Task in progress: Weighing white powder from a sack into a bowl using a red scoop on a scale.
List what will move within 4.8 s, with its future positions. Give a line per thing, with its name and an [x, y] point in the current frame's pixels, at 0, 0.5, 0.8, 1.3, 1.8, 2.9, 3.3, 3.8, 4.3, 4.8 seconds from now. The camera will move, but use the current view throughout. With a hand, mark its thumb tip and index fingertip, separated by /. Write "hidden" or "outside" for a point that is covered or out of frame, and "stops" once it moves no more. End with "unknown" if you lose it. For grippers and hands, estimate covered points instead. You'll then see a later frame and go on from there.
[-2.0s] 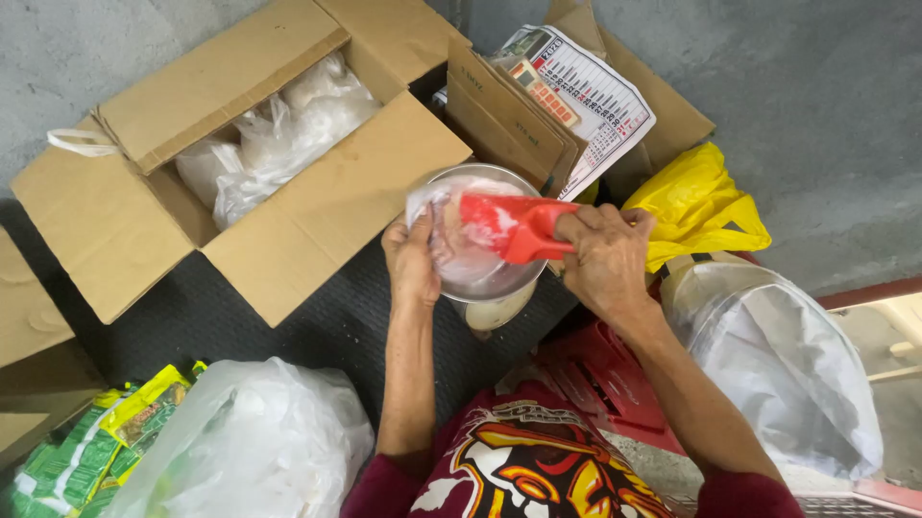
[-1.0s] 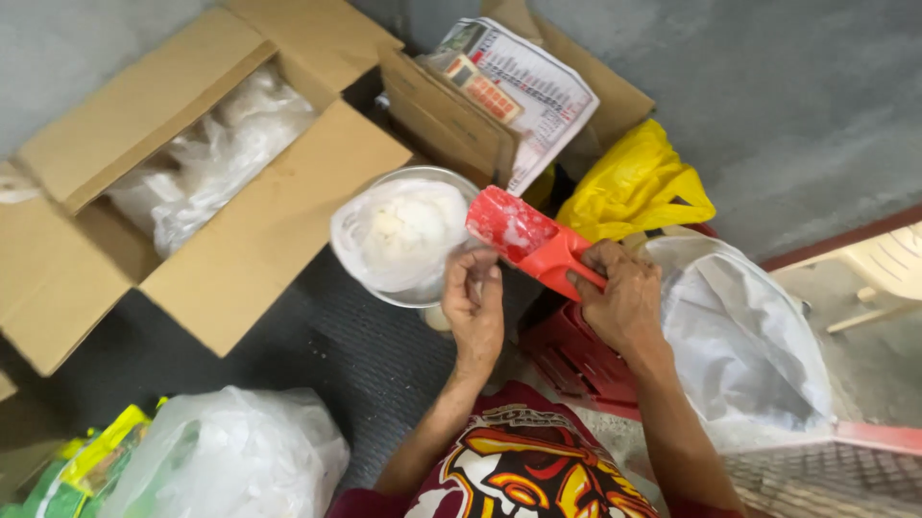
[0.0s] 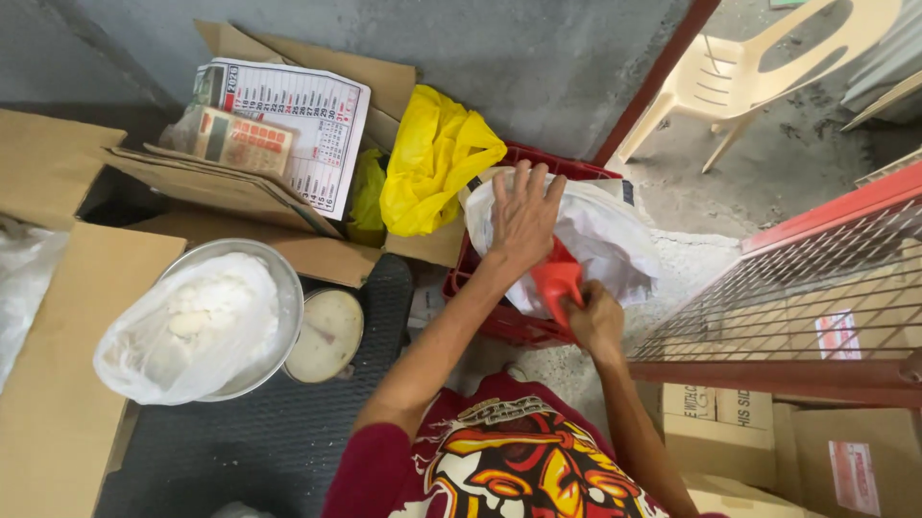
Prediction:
red plastic scoop: [559, 281] [600, 198] [550, 197] [567, 225] hidden [553, 272] [549, 273] [543, 275] [552, 266] [561, 255]
white woven sack: [576, 237] [544, 186] [517, 214] [557, 206] [556, 199] [589, 233] [605, 245] [584, 232] [611, 253] [614, 231]
left hand: [544, 211]/[557, 175] [459, 214]/[458, 191] [442, 269]/[438, 255] [474, 262]/[471, 242] [464, 291]/[460, 259] [501, 251]/[497, 229] [565, 263]/[565, 237] [495, 239]/[486, 218] [617, 268]/[638, 235] [542, 207]/[547, 177]
right hand: [563, 297]/[579, 294] [603, 207]/[618, 203] [573, 208]/[576, 201] [572, 206]/[582, 205] [601, 203]/[607, 197] [566, 285]/[574, 270] [557, 299]/[565, 280] [568, 284]/[553, 267] [574, 255]/[583, 249] [562, 268]/[565, 267]

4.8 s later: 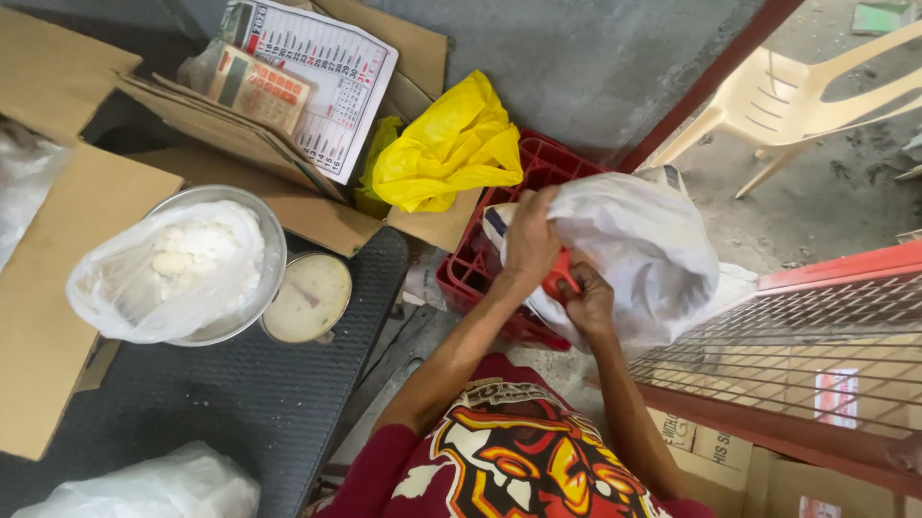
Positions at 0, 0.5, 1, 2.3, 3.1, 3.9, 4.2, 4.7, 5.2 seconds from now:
red plastic scoop: [560, 272] [564, 271] [568, 281] [574, 294] [494, 261] [219, 286] [120, 317] [22, 329] [68, 335]
white woven sack: [619, 256] [592, 243] [591, 245] [592, 238] [607, 258] stops
thin plastic bag of white powder: [167, 270] [167, 270] [167, 270] [167, 270] [167, 270] [167, 270] [177, 295] [176, 304] [176, 304]
left hand: [547, 221]/[557, 191] [511, 198]/[513, 179] [518, 198]/[512, 177] [504, 207]/[501, 198] [457, 260]/[453, 240] [26, 390]/outside [90, 347]/[97, 337] [78, 351]/[76, 330] [76, 356]/[90, 340]
right hand: [559, 285]/[563, 284] [576, 300]/[585, 292] [583, 318]/[594, 322] [595, 339]/[605, 342] [532, 299]/[544, 300] [271, 281]/[274, 261] [169, 301]/[139, 287] [69, 339]/[61, 337] [109, 312]/[83, 328]

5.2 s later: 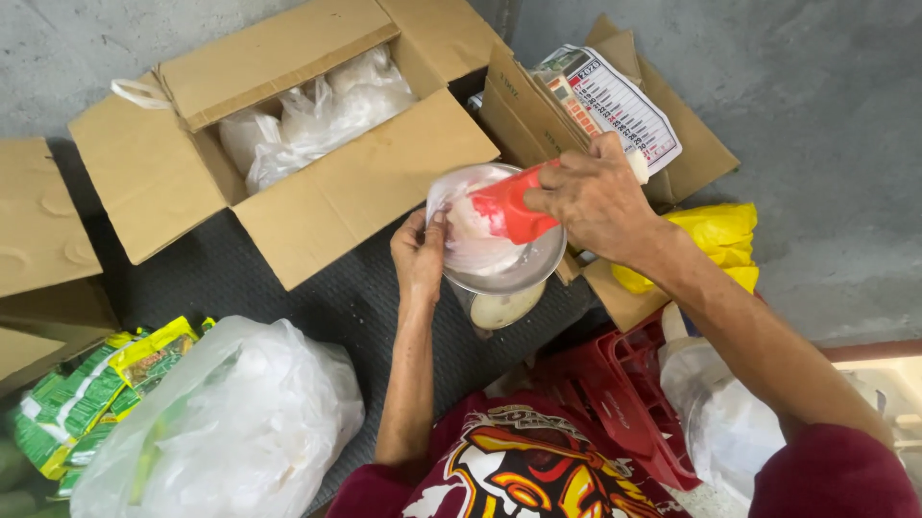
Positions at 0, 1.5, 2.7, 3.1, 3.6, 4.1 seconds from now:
red plastic scoop: [519, 203] [549, 201] [640, 249] [788, 396] [784, 441] [771, 372]
white woven sack: [742, 417] [742, 417] [742, 417] [742, 417] outside outside
thin plastic bag of white powder: [475, 220] [485, 225] [493, 208] stops
left hand: [440, 216]/[447, 210] [454, 225]/[454, 205] [579, 259]/[584, 241] [634, 310]/[646, 302] [811, 388]/[830, 350] [737, 308]/[754, 295]
right hand: [556, 205]/[534, 204] [613, 206]/[586, 191] [677, 285]/[695, 279] [830, 458]/[855, 464] [796, 467]/[815, 471] [775, 393]/[792, 390]

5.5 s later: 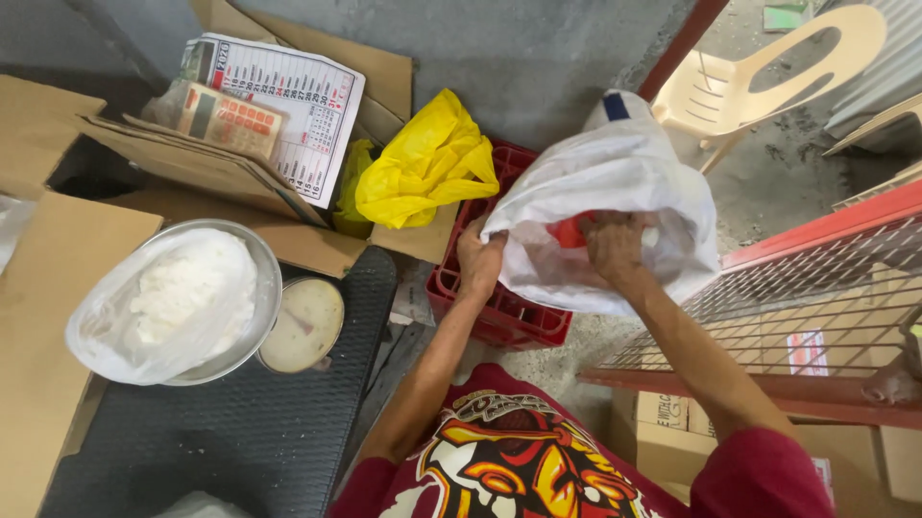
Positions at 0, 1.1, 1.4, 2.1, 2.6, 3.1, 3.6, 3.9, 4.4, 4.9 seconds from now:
red plastic scoop: [571, 230] [536, 258] [527, 266] [544, 283] [550, 299] [537, 306] [433, 282] [310, 302] [140, 357] [32, 406]
white woven sack: [605, 216] [569, 284] [570, 253] [559, 249] [557, 251] [568, 274] stops
thin plastic bag of white powder: [164, 305] [164, 305] [164, 305] [164, 305] [164, 305] [164, 305] [164, 305] [164, 305] [164, 354] [162, 362]
left hand: [503, 231]/[499, 211] [589, 249]/[593, 225] [500, 225]/[501, 199] [493, 207]/[483, 204] [499, 218]/[494, 197] [441, 232]/[448, 223] [344, 277]/[338, 256] [160, 374]/[140, 354] [61, 403]/[59, 393] [46, 404]/[65, 386]
right hand: [591, 227]/[588, 232] [544, 286]/[543, 279] [544, 289]/[547, 283] [566, 320]/[575, 317] [581, 340]/[590, 337] [573, 347]/[586, 347] [485, 315]/[494, 306] [370, 317]/[375, 302] [191, 336]/[158, 326] [80, 399]/[72, 402]

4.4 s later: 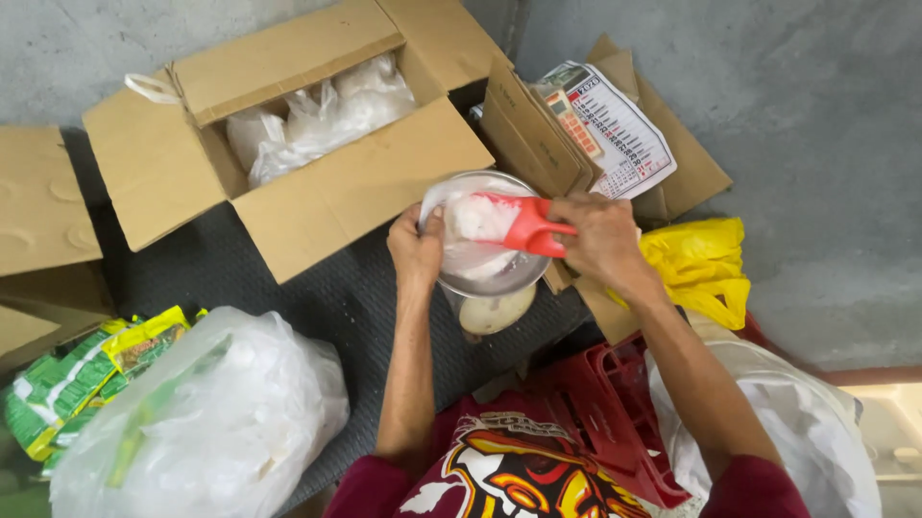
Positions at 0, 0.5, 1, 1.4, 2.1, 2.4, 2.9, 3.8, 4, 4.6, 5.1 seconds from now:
red plastic scoop: [519, 223] [493, 204] [504, 212] [507, 212] [528, 220] [558, 214] [576, 234] [783, 473] [780, 473] [831, 458] [810, 391]
white woven sack: [771, 424] [771, 424] [771, 424] [771, 424] [771, 424] [771, 424] [771, 424] [771, 424] [777, 420] [783, 393] [745, 358]
thin plastic bag of white powder: [470, 230] [467, 234] [466, 238] [466, 238] [472, 236] [484, 235] [492, 232] [538, 218] stops
left hand: [440, 213]/[434, 206] [432, 206]/[443, 205] [432, 214]/[444, 213] [436, 215]/[443, 204] [443, 217]/[441, 199] [457, 218]/[432, 187] [464, 218]/[442, 184] [737, 319]/[761, 296] [820, 402]/[846, 361] [758, 322]/[779, 308] [654, 334]/[660, 320]
right hand: [558, 235]/[551, 213] [520, 221]/[510, 219] [530, 224]/[525, 224] [539, 224]/[532, 223] [582, 227]/[559, 221] [619, 231]/[593, 213] [638, 261]/[621, 238] outside [805, 514]/[815, 513] [836, 453]/[852, 472] [825, 410]/[834, 400]

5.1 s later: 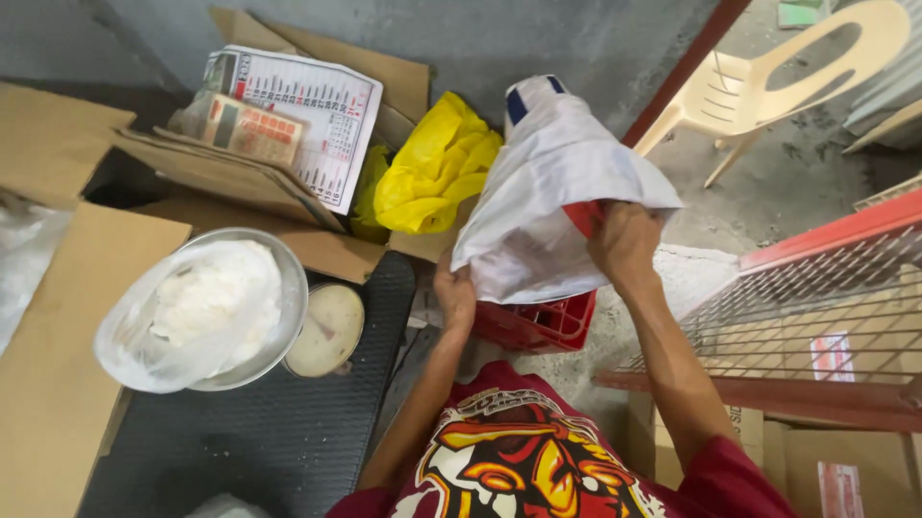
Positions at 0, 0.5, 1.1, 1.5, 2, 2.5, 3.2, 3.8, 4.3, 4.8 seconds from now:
red plastic scoop: [585, 217] [578, 227] [552, 234] [543, 252] [552, 253] [561, 255] [561, 267] [561, 262] [561, 258] [551, 266]
white woven sack: [562, 201] [564, 196] [568, 203] [574, 218] [593, 294] [617, 244] [608, 226] [597, 272] [603, 225] [586, 208]
left hand: [463, 260]/[460, 244] [459, 239]/[456, 216] [463, 243]/[464, 219] [472, 226]/[480, 202] [677, 297]/[687, 275] [535, 211]/[549, 178] [493, 228]/[509, 190] [656, 298]/[675, 271] [520, 206]/[537, 172] [512, 219]/[486, 173]
right hand: [602, 224]/[603, 212] [602, 226]/[597, 212] [568, 228]/[565, 223] [599, 269]/[595, 264] [584, 257]/[582, 251] [572, 277]/[575, 271] [592, 266]/[600, 258] [592, 249]/[606, 244] [580, 291]/[583, 279] [564, 285]/[569, 267]

